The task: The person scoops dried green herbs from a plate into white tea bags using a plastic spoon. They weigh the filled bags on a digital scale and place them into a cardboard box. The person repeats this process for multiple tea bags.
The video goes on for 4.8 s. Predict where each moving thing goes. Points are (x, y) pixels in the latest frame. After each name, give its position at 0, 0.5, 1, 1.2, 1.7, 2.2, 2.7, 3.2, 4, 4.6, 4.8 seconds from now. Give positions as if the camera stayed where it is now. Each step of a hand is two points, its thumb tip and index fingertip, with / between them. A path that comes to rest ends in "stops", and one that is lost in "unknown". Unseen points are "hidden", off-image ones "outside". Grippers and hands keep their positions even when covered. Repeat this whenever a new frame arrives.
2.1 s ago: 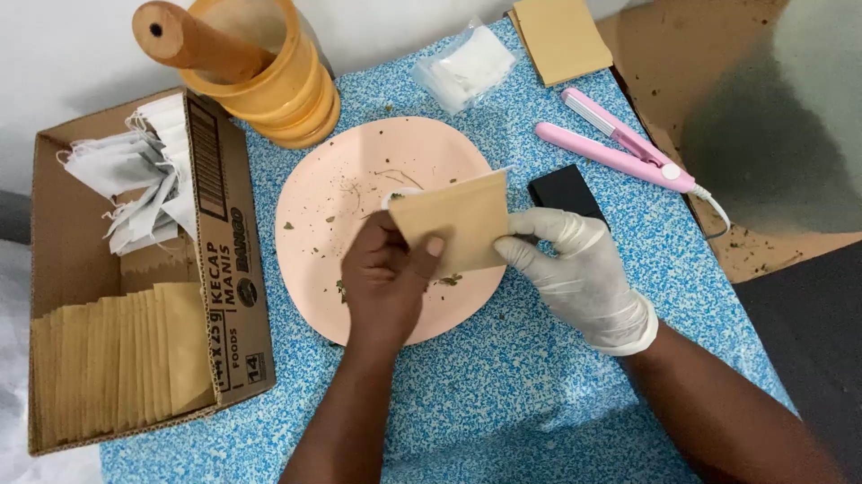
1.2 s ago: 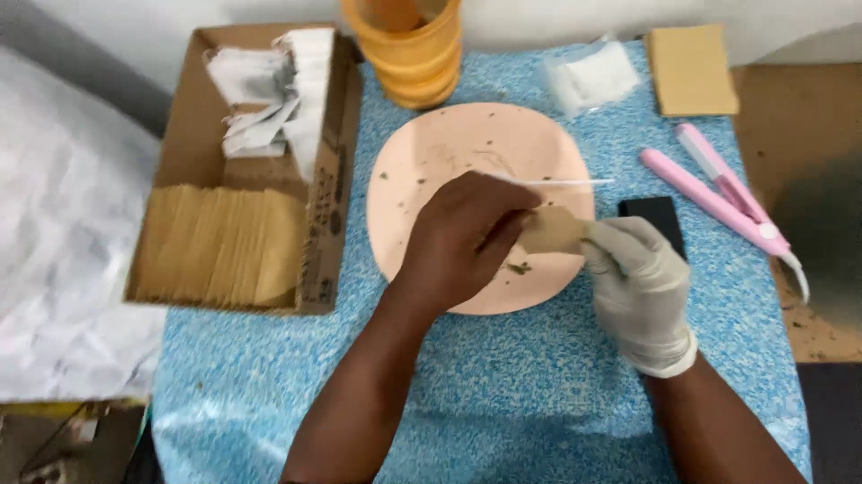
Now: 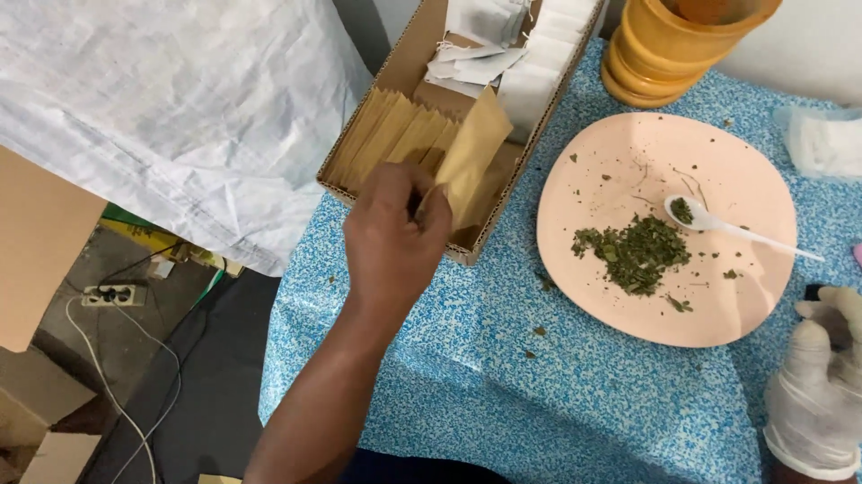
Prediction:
brown paper pouch: (471, 155) (483, 171) (497, 167) hidden hidden hidden hidden hidden (483, 193) stops
left hand: (433, 194)/(427, 195) (453, 203)/(464, 188) (473, 195)/(468, 178) (479, 184)/(513, 130) (478, 184)/(514, 152) (473, 193)/(506, 155) (479, 191)/(515, 152) (483, 196)/(509, 155) (484, 8)/outside (476, 10)/(493, 3) (476, 25)/(485, 7)
right hand: (803, 323)/(824, 291) (806, 321)/(827, 293) (804, 323)/(831, 285) (804, 326)/(833, 286) (806, 320)/(840, 289) (811, 314)/(837, 290) (814, 316)/(832, 290) (813, 318)/(833, 289) (714, 235)/(729, 209) (715, 245)/(736, 212) (718, 245)/(736, 213)

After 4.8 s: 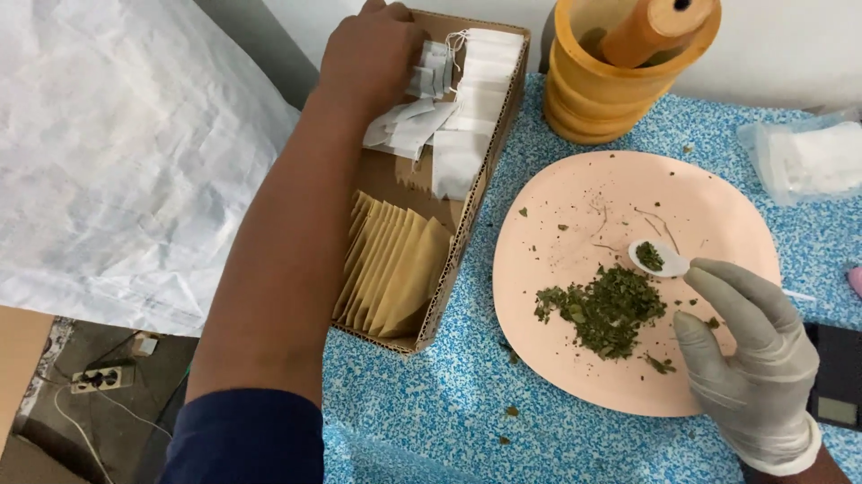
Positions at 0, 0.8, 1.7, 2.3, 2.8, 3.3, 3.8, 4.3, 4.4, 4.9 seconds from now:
white drawstring tea bag: (426, 71) (473, 166) (723, 293) (682, 288) (697, 302) (686, 305) (696, 325) (689, 317) (693, 320) (690, 332)
left hand: (400, 82)/(404, 65) (465, 137)/(461, 111) (719, 302)/(724, 263) (664, 291)/(655, 274) (680, 295)/(677, 272) (677, 292)/(675, 269) (706, 320)/(696, 286) (674, 297)/(670, 289) (674, 297)/(674, 292) (681, 305)/(680, 307)
right hand: (684, 309)/(698, 275) (688, 339)/(707, 307) (743, 318)/(755, 296) (741, 325)/(758, 302) (719, 360)/(730, 333) (729, 320)/(754, 302) (733, 321)/(774, 296) (767, 322)/(770, 296) (803, 324)/(787, 289) (735, 317)/(739, 313)

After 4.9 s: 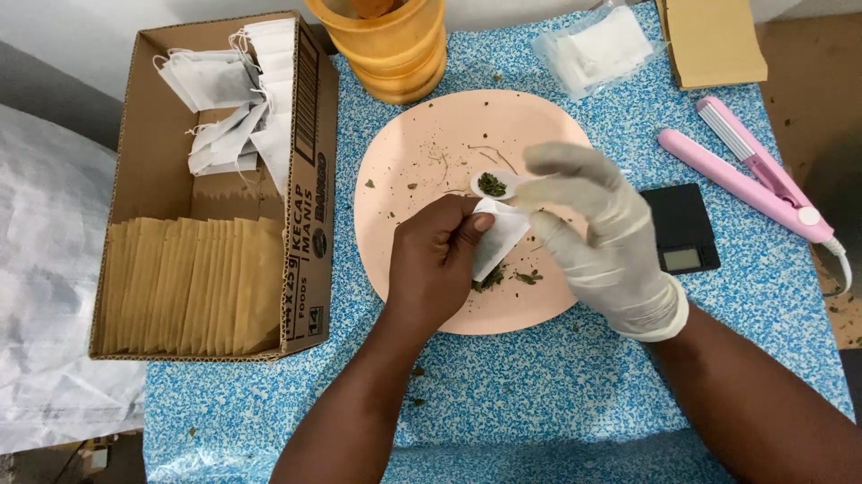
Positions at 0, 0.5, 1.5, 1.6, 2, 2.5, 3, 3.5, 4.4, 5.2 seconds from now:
white drawstring tea bag: (498, 234) (497, 236) (499, 233) (499, 235) (493, 219) (491, 218) (492, 220) (478, 215) (479, 227) (481, 228)
left hand: (483, 214)/(493, 216) (480, 214)/(494, 211) (491, 221)/(501, 206) (493, 224)/(500, 204) (515, 243)/(499, 198) (506, 236)/(492, 191) (503, 235)/(497, 208) (488, 219)/(487, 200) (487, 233)/(484, 208) (486, 233)/(478, 206)
right hand: (527, 207)/(517, 201) (515, 220)/(522, 207) (508, 231)/(511, 213) (503, 235)/(512, 222) (517, 222)/(529, 213) (514, 236)/(506, 214) (508, 240)/(499, 216) (516, 227)/(510, 204) (506, 249)/(506, 233) (511, 250)/(508, 232)

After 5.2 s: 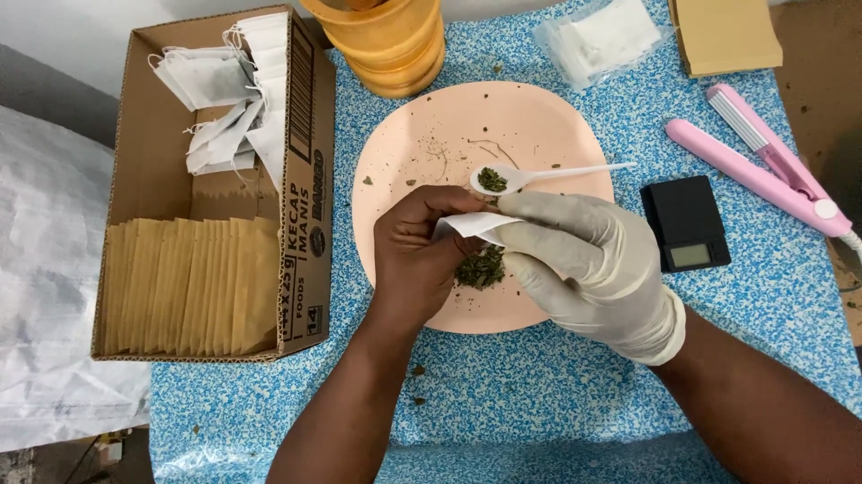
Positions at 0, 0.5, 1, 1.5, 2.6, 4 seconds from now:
white drawstring tea bag: (478, 226) (488, 228) (500, 225) (502, 241) (498, 232) (502, 218)
left hand: (485, 231)/(475, 203) (490, 237)/(491, 209) (498, 238)/(502, 209) (481, 241)/(507, 214) (504, 239)/(509, 209) (503, 231)/(502, 199)
right hand: (509, 249)/(505, 231) (523, 223)/(513, 224) (539, 220)/(513, 211) (548, 239)/(512, 243) (514, 237)/(504, 224) (525, 219)/(518, 207)

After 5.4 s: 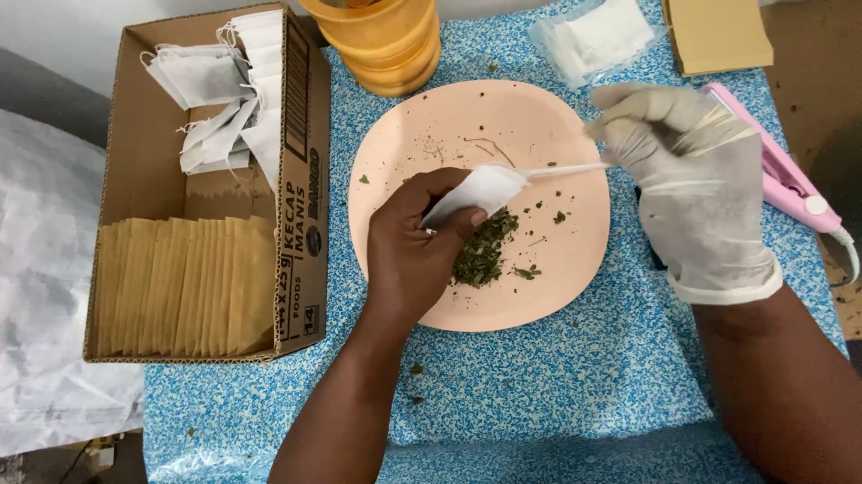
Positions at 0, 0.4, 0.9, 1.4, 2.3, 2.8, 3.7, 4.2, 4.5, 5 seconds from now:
white drawstring tea bag: (478, 192) (441, 180) (441, 182) (484, 196) (489, 208) (471, 192) (477, 214) (470, 197) (486, 210) (486, 210)
left hand: (478, 215)/(465, 178) (434, 187)/(423, 168) (412, 176)/(424, 170) (458, 190)/(475, 181) (469, 198)/(482, 195) (446, 187)/(460, 181) (448, 187)/(464, 189) (441, 187)/(452, 178) (483, 203)/(485, 182) (488, 208)/(478, 188)
right hand: (600, 127)/(595, 116) (594, 125)/(590, 127) (520, 171)/(520, 135) (495, 189)/(512, 165) (504, 203)/(522, 134) (497, 197)/(501, 166) (526, 178)/(537, 107) (510, 206)/(525, 156) (509, 191)/(511, 161) (538, 171)/(555, 133)

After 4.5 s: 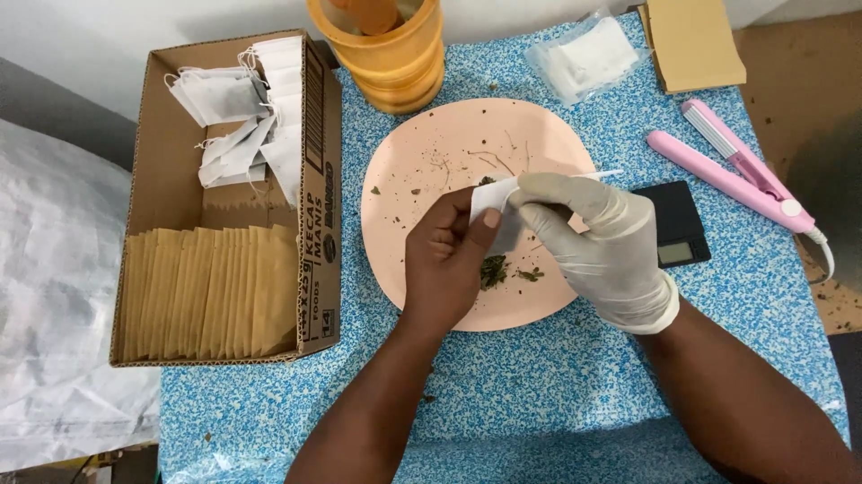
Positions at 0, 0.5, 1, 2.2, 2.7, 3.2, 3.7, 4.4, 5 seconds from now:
left hand: (493, 209)/(494, 190) (497, 213)/(486, 196) (505, 219)/(500, 197) (462, 206)/(458, 194) (463, 207)/(458, 196) (468, 209)/(461, 197) (478, 214)/(463, 199) stops
right hand: (517, 198)/(519, 171) (543, 179)/(558, 146) (515, 197)/(535, 158) (723, 241)/(716, 209) (730, 247)/(713, 215) (665, 257)/(707, 195) (647, 259)/(700, 190) (717, 239)/(730, 158) (758, 196)/(776, 168)

